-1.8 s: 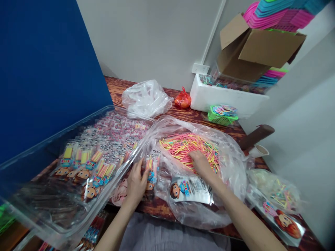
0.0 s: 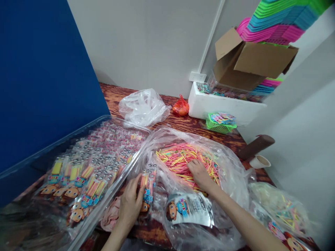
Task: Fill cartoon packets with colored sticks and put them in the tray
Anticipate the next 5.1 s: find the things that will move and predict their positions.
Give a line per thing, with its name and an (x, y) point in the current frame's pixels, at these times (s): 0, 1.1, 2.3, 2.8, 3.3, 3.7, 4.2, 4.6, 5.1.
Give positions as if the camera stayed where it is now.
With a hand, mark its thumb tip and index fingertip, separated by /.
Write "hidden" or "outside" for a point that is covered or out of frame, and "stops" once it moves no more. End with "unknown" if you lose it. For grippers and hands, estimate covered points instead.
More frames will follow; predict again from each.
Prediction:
clear cartoon girl packet: (189, 208) (189, 208) (189, 208) (189, 208) (189, 208) (189, 208) (193, 211) (192, 210) (177, 192)
bunch of pink sticks: hidden (193, 160) (185, 192) (186, 199) (195, 203) (205, 203) (207, 201) (208, 200) (210, 198)
left hand: (144, 185)/(143, 175) (143, 186)/(143, 175) (170, 189)/(172, 191) (178, 199)/(177, 181) (181, 204)/(185, 191) (193, 206)/(195, 199) (191, 195)/(192, 200) (186, 191)/(188, 196) (177, 181)/(179, 183)
right hand: (189, 169)/(188, 171) (192, 159)/(190, 164) (182, 185)/(180, 187) (181, 201)/(177, 203) (192, 200)/(186, 201) (201, 200)/(195, 200) (203, 198)/(197, 198) (204, 197)/(197, 197) (205, 197)/(200, 197)

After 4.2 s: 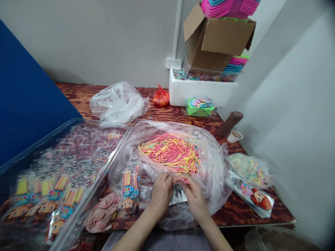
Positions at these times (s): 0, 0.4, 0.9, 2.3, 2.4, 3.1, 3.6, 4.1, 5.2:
clear cartoon girl packet: (176, 192) (175, 192) (158, 180) (142, 189) (142, 190) (130, 193) (131, 187) (123, 186) (123, 186)
bunch of pink sticks: (184, 181) (185, 180) (187, 179) (150, 160) (152, 161) (130, 186) (131, 180) (123, 178) (123, 178)
left hand: (173, 180)/(175, 184) (169, 177)/(171, 181) (157, 171)/(160, 171) (146, 176)/(150, 175) (146, 176)/(150, 176) (127, 186)/(129, 183) (128, 181)/(120, 170) (129, 187)/(120, 173) (165, 156)/(163, 145)
right hand: (180, 180)/(175, 182) (180, 179)/(174, 181) (182, 178)/(177, 180) (155, 153)/(155, 154) (157, 156)/(155, 157) (144, 177)/(140, 170) (173, 168)/(171, 166) (175, 156)/(172, 158) (170, 154)/(173, 158)

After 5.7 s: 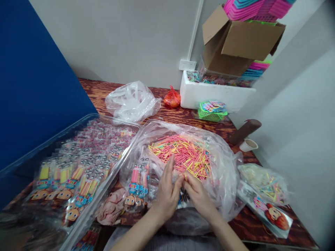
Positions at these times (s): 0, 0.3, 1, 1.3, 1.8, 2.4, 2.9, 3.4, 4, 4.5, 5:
clear cartoon girl packet: (183, 197) (183, 197) (183, 197) (183, 197) (186, 196) (182, 192) (176, 188) (166, 190) (164, 191) (168, 199) (163, 204)
bunch of pink and yellow sticks: (183, 177) (185, 191) (200, 185) (199, 185) (204, 185) (218, 187) (189, 193) (173, 191) (180, 187) (182, 161) (179, 165)
left hand: (180, 179)/(175, 160) (180, 196)/(185, 183) (179, 186)/(182, 186) (179, 181)/(180, 186) (185, 188)/(185, 188) (180, 180)/(186, 175) (179, 174)/(177, 178) (169, 174)/(169, 182) (162, 175)/(163, 184) (170, 182)/(169, 192) (169, 184)/(170, 195)
right hand: (180, 179)/(176, 182) (183, 192)/(177, 192) (193, 183)/(187, 182) (192, 183)/(186, 182) (197, 183)/(192, 183) (210, 186)/(206, 183) (186, 194)/(181, 195) (171, 193)/(170, 200) (176, 188)/(173, 192) (182, 154)/(180, 156) (181, 158)/(179, 161)

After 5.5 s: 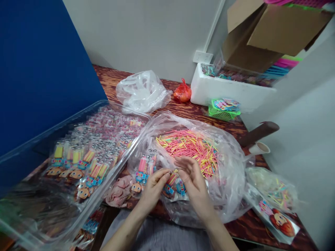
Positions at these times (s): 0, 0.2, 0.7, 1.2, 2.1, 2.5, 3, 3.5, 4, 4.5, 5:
clear cartoon girl packet: (170, 187) (160, 190) (144, 176) (146, 176) (144, 178) stops
clear cartoon girl packet: (184, 190) (184, 190) (184, 190) (184, 190) (184, 190) (184, 190) (184, 190) (184, 190) (184, 190) (184, 190) (193, 191)
bunch of pink and yellow sticks: (173, 178) (161, 183) (144, 169) stops
bunch of pink and yellow sticks: hidden hidden hidden hidden hidden (196, 152) (191, 164) (193, 173) (190, 181) (196, 180) (201, 179)
left hand: (169, 175)/(174, 172) (161, 176)/(164, 173) (140, 166)/(141, 165) (141, 164)/(142, 163) (146, 169)/(142, 158) (154, 172)/(154, 159) (173, 178)/(177, 169) (180, 181)/(179, 162) (182, 190)/(181, 173) (182, 186)/(188, 175) (189, 183)/(188, 178)
right hand: (181, 170)/(179, 160) (164, 179)/(160, 178) (194, 165)/(190, 162) (186, 166)/(186, 161) (192, 148)/(189, 148) (192, 154)/(193, 153) (187, 163)/(187, 165) (190, 172)/(186, 174) (188, 180)/(185, 170) (191, 180)/(186, 178) (197, 178)/(191, 174)

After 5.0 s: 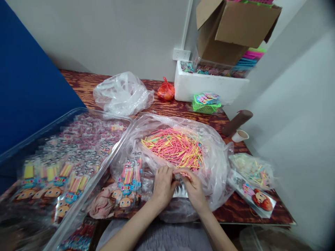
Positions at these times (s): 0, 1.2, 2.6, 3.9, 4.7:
clear cartoon girl packet: (178, 188) (162, 176) (148, 183) (149, 182) (124, 176)
bunch of pink and yellow sticks: (184, 174) (191, 161) (182, 173) (155, 174) (125, 168)
left hand: (177, 180)/(176, 175) (165, 164)/(163, 167) (151, 173)/(152, 175) (152, 174)/(157, 170) (130, 171)/(120, 160)
right hand: (181, 174)/(175, 172) (187, 160)/(181, 157) (180, 172)/(173, 170) (166, 160)/(162, 154) (193, 156)/(189, 158)

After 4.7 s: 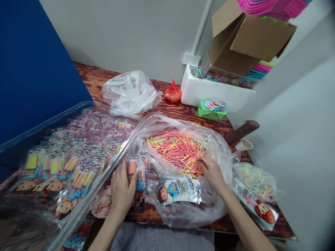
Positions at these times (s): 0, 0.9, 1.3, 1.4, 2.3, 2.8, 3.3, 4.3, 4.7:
bunch of pink and yellow sticks: hidden hidden hidden (194, 158) (182, 177) (186, 180) (189, 184) (195, 186) (197, 186)
left hand: (137, 171)/(127, 158) (142, 175)/(142, 166) (143, 177)/(142, 167) (143, 177)/(143, 167) (173, 181)/(166, 160) (184, 194)/(192, 178) (175, 187)/(182, 175) (176, 178)/(178, 179) (173, 174)/(176, 172)
right hand: (199, 161)/(195, 163) (194, 159)/(193, 160) (193, 157)/(191, 160) (191, 156)/(189, 159) (182, 176)/(178, 181) (183, 187)/(175, 180) (186, 182)/(179, 181) (192, 184)/(184, 181) (193, 185)/(186, 182)

